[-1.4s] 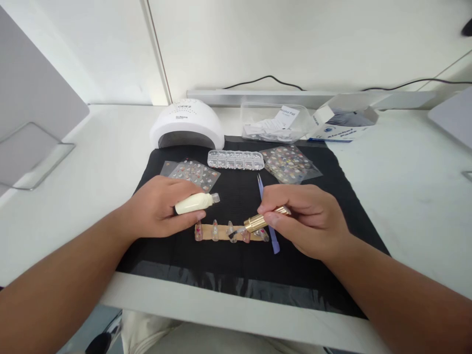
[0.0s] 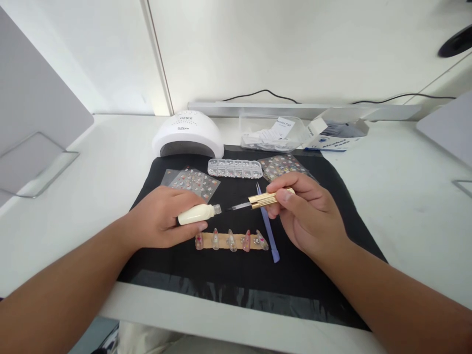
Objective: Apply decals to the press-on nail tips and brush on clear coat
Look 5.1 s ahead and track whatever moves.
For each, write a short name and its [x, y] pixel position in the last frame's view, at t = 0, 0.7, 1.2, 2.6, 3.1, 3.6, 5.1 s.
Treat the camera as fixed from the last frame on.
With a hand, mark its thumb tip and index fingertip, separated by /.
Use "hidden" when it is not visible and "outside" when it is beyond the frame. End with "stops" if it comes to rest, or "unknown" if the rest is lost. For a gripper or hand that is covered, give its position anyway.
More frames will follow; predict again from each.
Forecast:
cream nail polish bottle: [198, 213] [201, 216] [203, 223] [196, 213] [197, 214] [198, 214] [200, 198]
gold polish cap with brush: [265, 200] [256, 204] [242, 215] [254, 215] [253, 216] [254, 218] [276, 185]
left hand: [203, 219]/[202, 216] [207, 223]/[205, 221] [209, 229]/[209, 228] [202, 218]/[202, 215] [204, 219]/[205, 214] [205, 218]/[205, 214] [210, 203]/[210, 198]
right hand: [268, 187]/[269, 190] [256, 196]/[260, 196] [239, 217]/[241, 213] [255, 204]/[256, 207] [253, 204]/[255, 209] [255, 206]/[257, 209] [291, 168]/[278, 176]

